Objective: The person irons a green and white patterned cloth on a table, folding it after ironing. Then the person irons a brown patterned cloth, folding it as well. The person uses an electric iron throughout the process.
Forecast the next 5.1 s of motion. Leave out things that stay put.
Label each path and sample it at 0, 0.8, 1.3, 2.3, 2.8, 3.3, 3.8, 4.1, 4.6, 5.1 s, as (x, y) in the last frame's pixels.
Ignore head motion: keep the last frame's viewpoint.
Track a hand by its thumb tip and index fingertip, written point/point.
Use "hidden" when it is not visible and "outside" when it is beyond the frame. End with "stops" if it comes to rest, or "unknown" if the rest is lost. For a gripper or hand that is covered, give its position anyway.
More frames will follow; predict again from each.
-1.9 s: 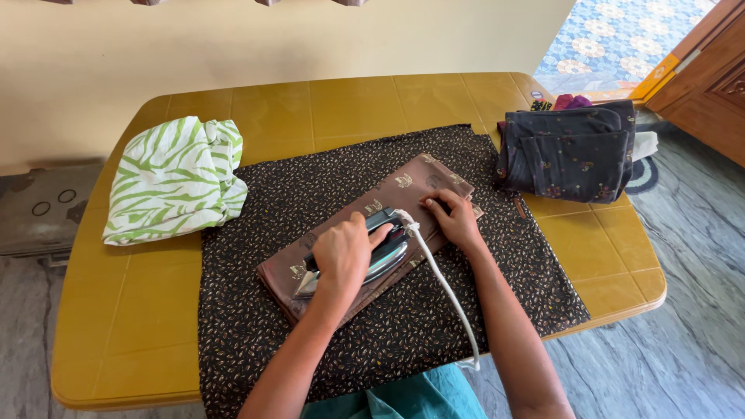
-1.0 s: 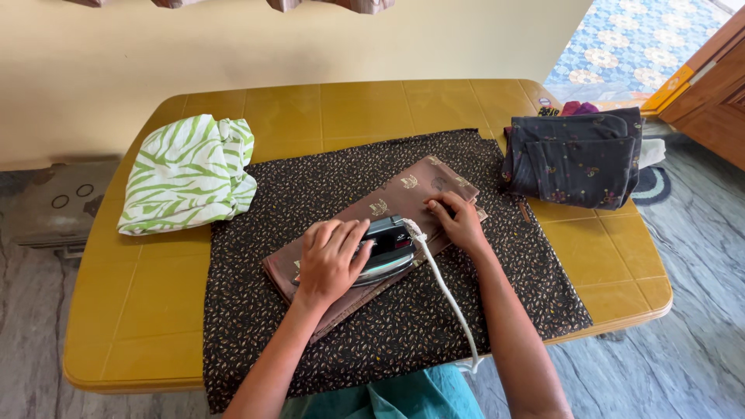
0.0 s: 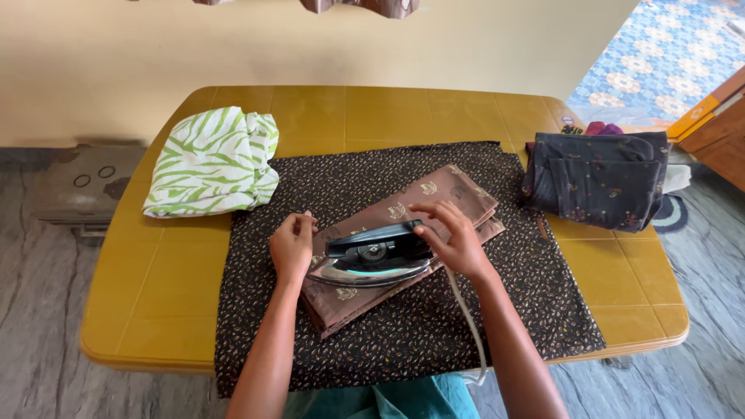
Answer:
black and chrome electric iron: (371, 257) (373, 269) (355, 245) (372, 240) (384, 242) (409, 260) (414, 215) (427, 233) (433, 210) (452, 224)
left hand: (308, 213)/(313, 225) (304, 210)/(314, 222) (310, 212)/(310, 220) (326, 231)/(320, 229) stops
right hand: (415, 231)/(413, 210) (380, 254)/(378, 230) (359, 232)/(350, 197) (376, 222)/(371, 189) (389, 226)/(386, 192) (415, 248)/(417, 212) (423, 200)/(428, 167) (436, 220)/(442, 185) (443, 196)/(450, 166) (461, 213)/(470, 180)

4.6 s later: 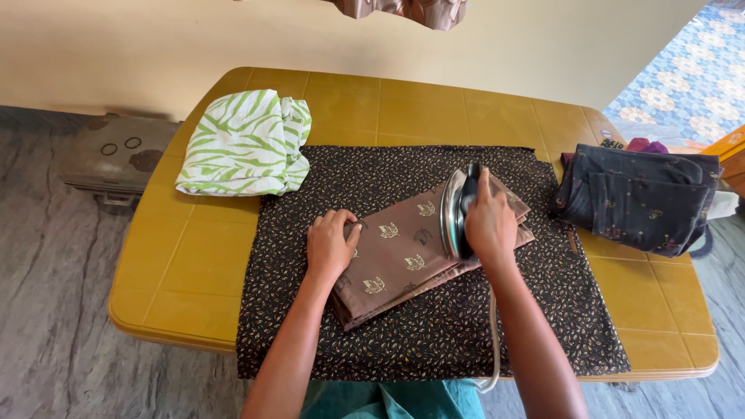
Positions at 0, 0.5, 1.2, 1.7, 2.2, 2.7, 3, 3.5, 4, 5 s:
black and chrome electric iron: (464, 213) (482, 230) (493, 207) (506, 207) (504, 203) (517, 226) (502, 204) (500, 196) (500, 238) (477, 256)
right hand: (479, 200)/(488, 170) (495, 219)/(508, 187) (507, 192)/(512, 160) (516, 191)/(517, 160) (516, 190)/(515, 154) (530, 217)/(529, 178) (516, 194)/(513, 156) (516, 192)/(510, 149) (518, 237)/(510, 193) (495, 252)/(487, 205)

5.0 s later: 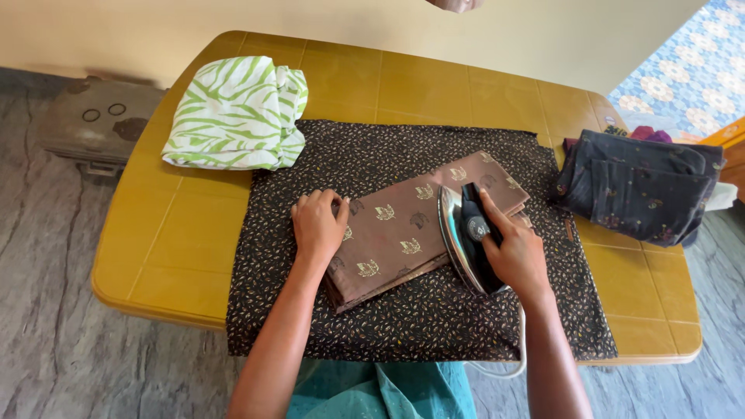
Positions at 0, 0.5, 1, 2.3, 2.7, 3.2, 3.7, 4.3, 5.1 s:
black and chrome electric iron: (471, 239) (452, 203) (453, 205) (447, 207) (449, 204) (443, 197) (426, 228) (409, 222) (384, 244)
left hand: (346, 201)/(338, 205) (447, 252)/(445, 235) outside (476, 366)/(463, 366) (403, 182)/(404, 155) (350, 169)/(348, 156) (344, 166)/(345, 159) (339, 163)/(344, 159) (325, 159)/(334, 158)
right hand: (489, 235)/(483, 187) (468, 200)/(461, 156) (469, 203)/(461, 157) (464, 205)/(458, 162) (464, 202)/(460, 159) (460, 194)/(456, 151) (444, 223)/(435, 179) (423, 214)/(413, 171) (396, 234)/(386, 190)

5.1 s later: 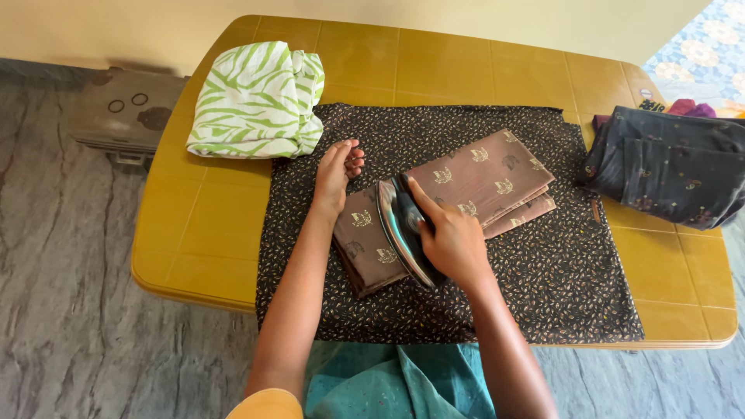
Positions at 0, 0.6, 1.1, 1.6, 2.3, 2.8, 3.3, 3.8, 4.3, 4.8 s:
black and chrome electric iron: (409, 232) (371, 224) (364, 241) (419, 242) (486, 212) (516, 169) (533, 208) (541, 182) (593, 249) (603, 256)
left hand: (346, 144)/(356, 143) (329, 142)/(339, 142) (327, 139)/(340, 141) (353, 145)/(354, 150) (385, 170)/(379, 168) (383, 171)/(379, 170) (384, 174)/(380, 172) (383, 172)/(379, 171) (394, 189)/(385, 179) (396, 208)/(381, 181)
right hand: (421, 221)/(410, 176) (384, 209)/(368, 165) (382, 232)/(364, 189) (433, 232)/(424, 189) (503, 207)/(509, 159) (530, 160)/(542, 116) (546, 206)/(563, 161) (555, 177)/(566, 129) (603, 243)/(628, 202) (498, 189)/(494, 152)

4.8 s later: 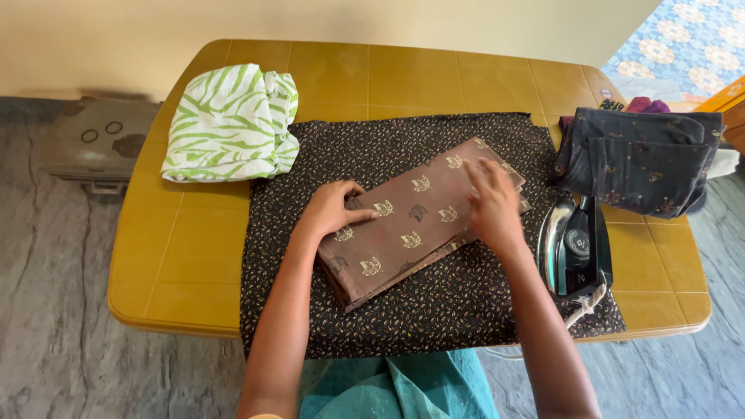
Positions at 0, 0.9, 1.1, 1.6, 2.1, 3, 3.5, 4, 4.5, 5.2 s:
black and chrome electric iron: (574, 251) (574, 251) (574, 251) (574, 256) (547, 240) (456, 197) (455, 222) (444, 202) (443, 220) (437, 238)
folded brown patterned cloth: (418, 222) (471, 128) (449, 179) (430, 217) stops
left hand: (376, 219)/(361, 193) (367, 171)/(387, 146) (370, 239)/(391, 213) (358, 183)/(355, 180) (359, 185)/(351, 187) (353, 186)/(348, 185) (365, 199)/(352, 191) (365, 198)/(352, 191) (364, 196)/(353, 191) (357, 193)/(352, 191)
right hand: (472, 197)/(467, 161) (584, 126)/(571, 121) (551, 193)/(547, 184) (578, 241)/(606, 213) (563, 230)/(579, 185) (463, 189)/(461, 144) (457, 219)/(456, 175) (444, 194)/(442, 155) (443, 212)/(441, 172) (437, 235)/(433, 194)

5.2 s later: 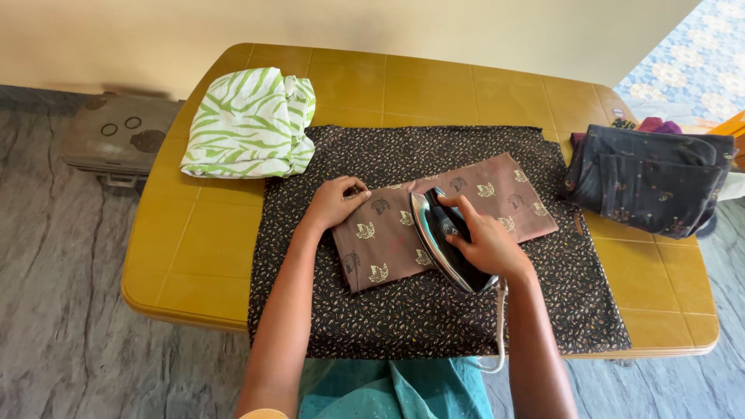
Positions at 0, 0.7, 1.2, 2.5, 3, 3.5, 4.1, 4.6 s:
black and chrome electric iron: (447, 240) (434, 234) (414, 212) (411, 263) (373, 233) (369, 280) (357, 249) (424, 217)
left hand: (369, 195)/(364, 193) (364, 189)/(362, 188) (360, 181)/(358, 181) (349, 169)/(354, 166) (343, 175)/(344, 175) (342, 185)/(339, 176) (347, 176)/(339, 182) (347, 187)/(339, 187)
right hand: (447, 238)/(444, 197) (433, 229)/(429, 191) (415, 202)/(414, 166) (407, 259)/(407, 219) (376, 223)/(374, 186) (362, 267)/(361, 227) (363, 239)/(363, 201) (431, 202)/(436, 165)

